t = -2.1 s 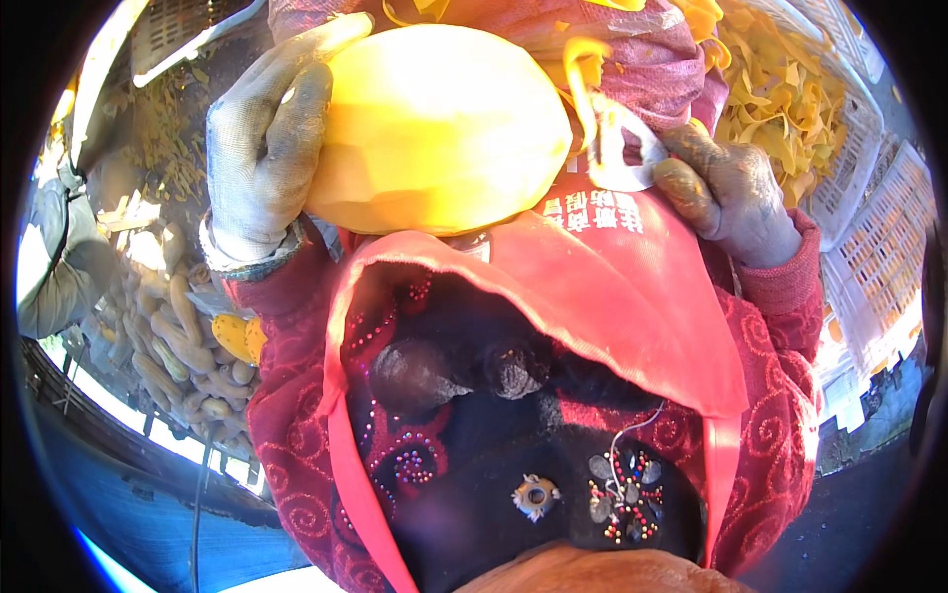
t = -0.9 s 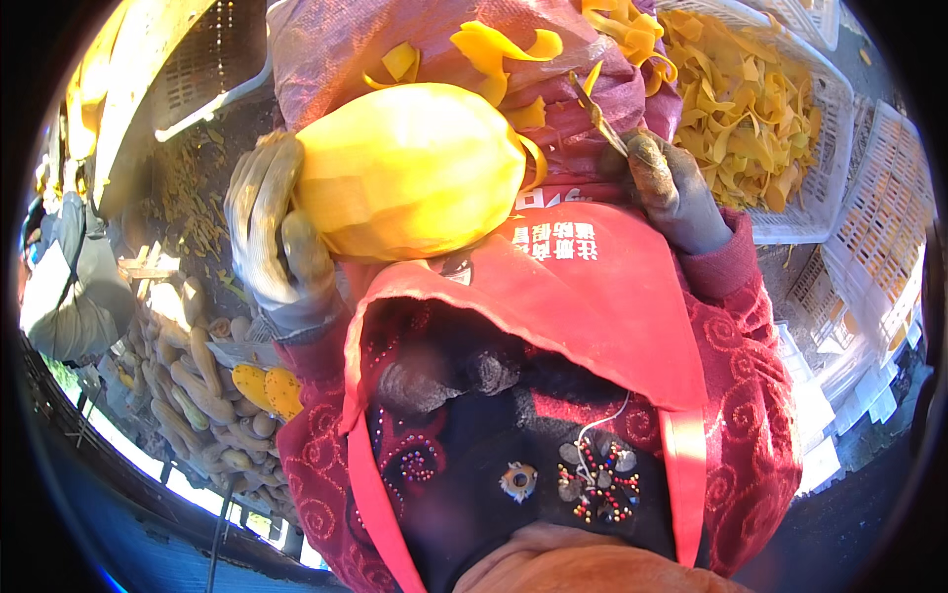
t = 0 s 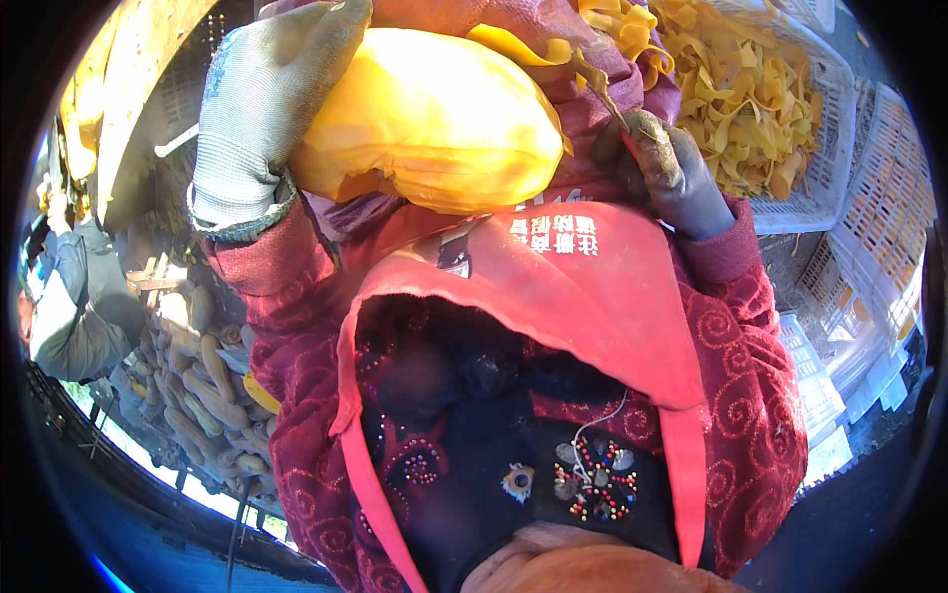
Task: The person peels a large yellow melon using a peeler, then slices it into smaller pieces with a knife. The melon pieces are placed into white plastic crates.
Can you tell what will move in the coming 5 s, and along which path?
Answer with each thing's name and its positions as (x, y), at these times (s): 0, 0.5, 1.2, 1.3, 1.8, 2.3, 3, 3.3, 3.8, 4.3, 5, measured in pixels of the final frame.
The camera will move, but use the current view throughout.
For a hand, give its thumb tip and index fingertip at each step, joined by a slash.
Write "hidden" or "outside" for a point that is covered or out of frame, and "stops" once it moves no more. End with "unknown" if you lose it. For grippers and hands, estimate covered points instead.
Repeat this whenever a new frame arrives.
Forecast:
large peeled yellow melon: (422, 119) (417, 122) (417, 128) (421, 123) (402, 142) (404, 141) (407, 142) (364, 134) (362, 126) (371, 117) (379, 100)
metal Y-shaped peeler: (603, 92) (509, 67) (582, 107) (520, 67) (484, 91) (587, 156) (623, 161) (615, 121) (613, 105) (612, 99) (613, 87)
left hand: (337, 17)/(343, 22) (341, 18)/(340, 25) (350, 17)/(347, 33) (360, 5)/(352, 15) (337, 18)/(339, 39) (330, 29)/(328, 55) (330, 48)/(339, 50) (322, 92)/(320, 51) (386, 179)/(332, 85) (387, 173)/(349, 60) (385, 139)/(348, 32)
right hand: (622, 130)/(603, 155) (565, 101)/(559, 93) (619, 147)/(610, 132) (576, 108)/(576, 90) (543, 132)/(556, 92) (595, 194)/(607, 171) (635, 187)/(625, 175) (631, 153)/(622, 150) (630, 136)/(622, 147) (626, 127)/(620, 140) (632, 117)/(617, 130)

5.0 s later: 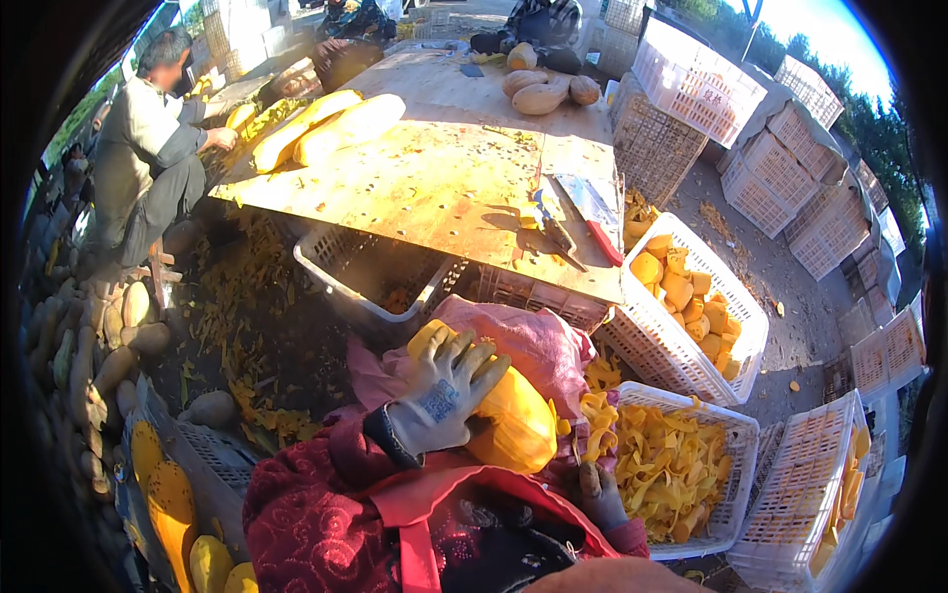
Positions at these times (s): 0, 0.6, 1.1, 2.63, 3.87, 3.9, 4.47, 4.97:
large peeled yellow melon: (486, 397) (487, 399) (486, 399) (506, 373) (513, 391) (512, 391) (504, 404) (511, 404)
metal Y-shaped peeler: (579, 451) (579, 453) (579, 450) (591, 452) (545, 377) (547, 379) (561, 431) (627, 455)
left hand: (467, 417)/(503, 359) (473, 420)/(504, 359) (471, 422)/(504, 359) (478, 363)/(484, 312) (489, 379)/(501, 329) (488, 381)/(501, 329) (489, 393)/(508, 348) (489, 380)/(514, 344)
right hand: (584, 467)/(570, 477) (583, 464)/(562, 466) (579, 467)/(563, 471) (596, 461)/(571, 475) (567, 393)/(590, 383) (566, 397)/(589, 383) (573, 453)/(581, 446) (623, 470)/(618, 474)

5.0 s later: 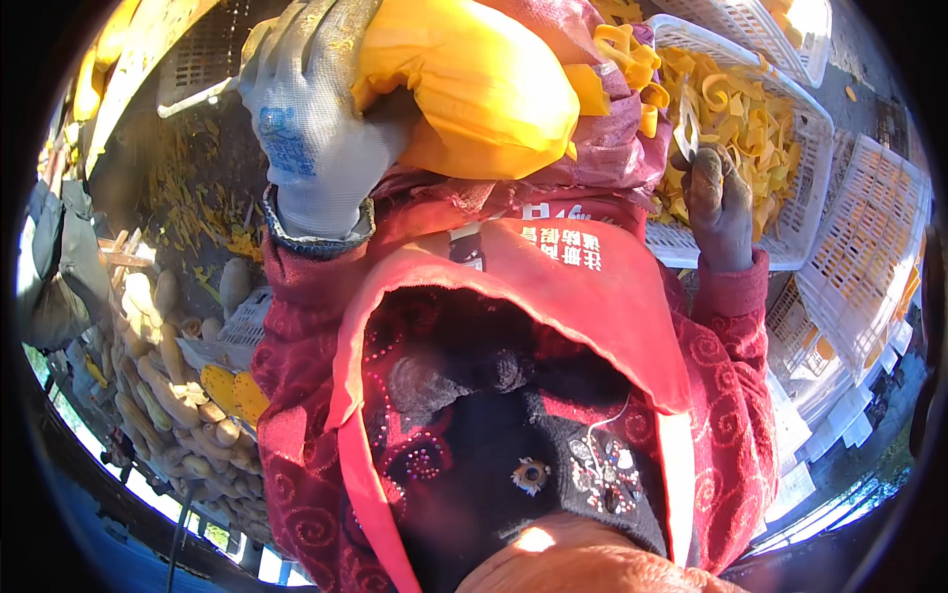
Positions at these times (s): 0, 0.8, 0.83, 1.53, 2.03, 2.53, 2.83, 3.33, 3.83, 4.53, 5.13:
large peeled yellow melon: (444, 86) (435, 28) (431, 31) (435, 40) (456, 39) (455, 56) (465, 56) (431, 51) (404, 82) (450, 81) (425, 37)
metal Y-shaped peeler: (689, 130) (552, 73) (532, 73) (594, 77) outside (552, 27) (589, 60) (693, 94) (642, 90) (579, 112) (598, 136)
left hand: (390, 65)/outside (337, 11)/outside (340, 10)/outside (355, 15)/outside (359, 18)/outside (377, 16)/outside (377, 24)/outside (370, 38)/outside (380, 106)/(255, 64) (406, 82)/(313, 23) (333, 12)/outside
right hand: (689, 157)/(679, 159) (605, 121)/(615, 95) (593, 115)/(612, 86) (616, 106)/(635, 51) (587, 23)/(591, 7) (613, 66)/(623, 43) (639, 96)/(639, 83) (704, 115)/(680, 127) (668, 121)/(636, 144) (600, 165)/(581, 138) (623, 173)/(604, 161)

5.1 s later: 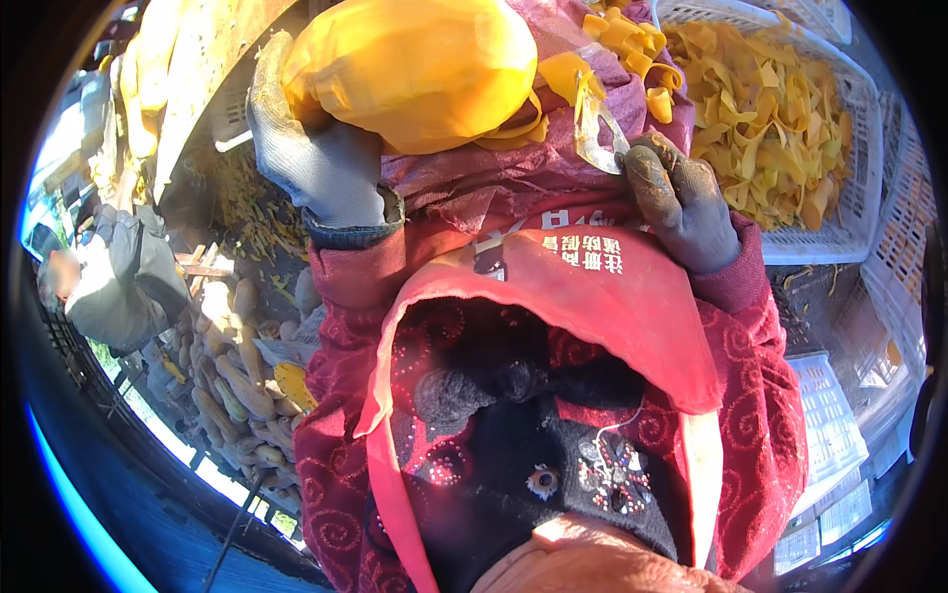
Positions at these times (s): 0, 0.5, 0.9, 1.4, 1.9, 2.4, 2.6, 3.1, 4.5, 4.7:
large peeled yellow melon: (412, 71) (416, 71) (416, 69) (412, 70) (405, 71) (412, 56) (378, 41) (375, 1) (410, 6) outside
metal Y-shaped peeler: (600, 133) (527, 44) (638, 78) (555, 54) (515, 57) (666, 29) (628, 33) outside outside outside
left hand: (323, 71)/(284, 44) (351, 66)/(292, 47) (335, 62)/(283, 36) (347, 60)/(289, 31) (310, 58)/(290, 30) (279, 43)/(271, 31) (247, 35)/(244, 25) (232, 20)/(231, 14) (215, 20)/(212, 15) (195, 28)/(193, 23)
right hand: (628, 169)/(613, 158) (589, 75)/(580, 69) (653, 109)/(648, 92) (590, 76)/(586, 48) (573, 63)/(596, 45) (672, 64)/(665, 56) (652, 65)/(641, 58) (569, 11)/outside (606, 20)/(613, 2) outside/(627, 8)

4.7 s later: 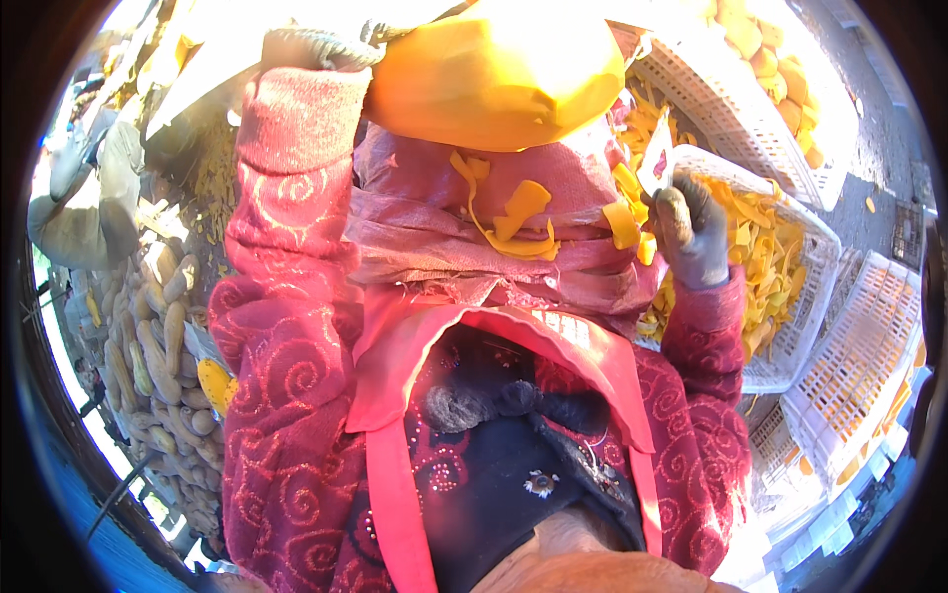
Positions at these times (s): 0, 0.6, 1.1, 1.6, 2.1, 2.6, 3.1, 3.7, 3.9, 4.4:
large peeled yellow melon: (493, 74) (401, 32) outside outside outside outside outside stops
metal Y-shaped peeler: (658, 160) (659, 219) (678, 212) (672, 200) (647, 190) (644, 173) (628, 164) (570, 7) outside outside
left hand: (327, 18)/(320, 5) outside outside outside outside outside outside outside stops
right hand: (652, 194)/(645, 197) (657, 233)/(640, 246) (679, 233)/(662, 247) (679, 218)/(653, 232) (656, 206)/(636, 227) (655, 196)/(636, 219) (641, 182)/(625, 207) (606, 51)/(620, 48) outside outside

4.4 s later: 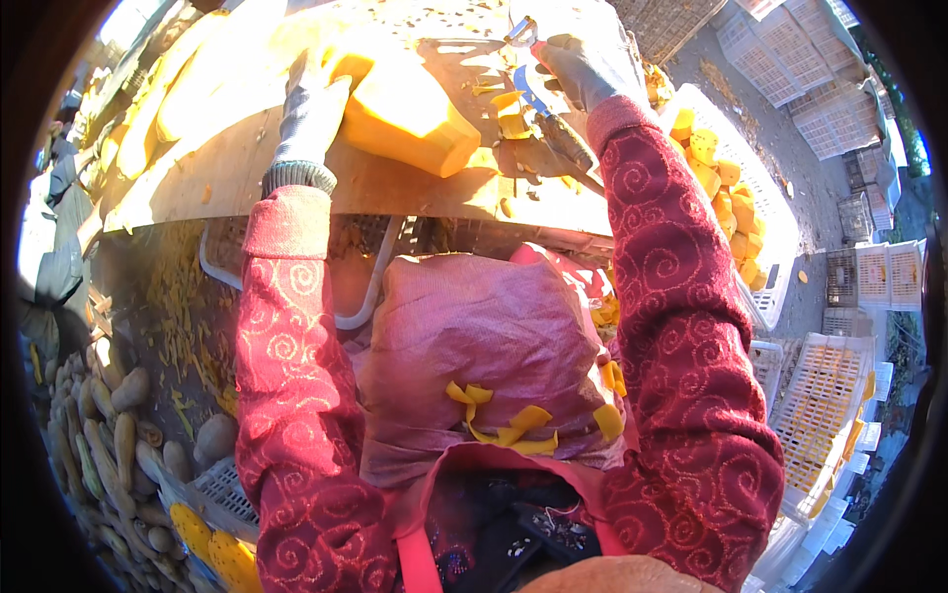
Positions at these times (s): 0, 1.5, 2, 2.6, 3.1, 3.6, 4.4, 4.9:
large peeled yellow melon: (406, 111) (398, 100) (397, 95) (393, 91) (390, 98) (393, 96) (375, 97) (382, 100)
metal Y-shaped peeler: (523, 33) (532, 86) hidden hidden hidden hidden hidden hidden
cleaver with red handle: hidden (621, 147) (506, 110) (509, 81) (483, 76) (459, 73) (436, 60) (453, 84)
left hand: (347, 75)/(322, 44) (321, 94)/(326, 74) (337, 93)/(297, 65) (356, 92)/(326, 64) (363, 86)/(352, 64) (364, 73)/(344, 56) (364, 61)/(349, 45) (354, 63)/(341, 47)
right hand: (538, 41)/(537, 45) (645, 210)/(638, 202) (534, 166)/(533, 182) (540, 135)/(546, 144) (613, 78)/(587, 94) (450, 105)/(470, 114) (422, 93)/(451, 106) (456, 123)/(479, 138)

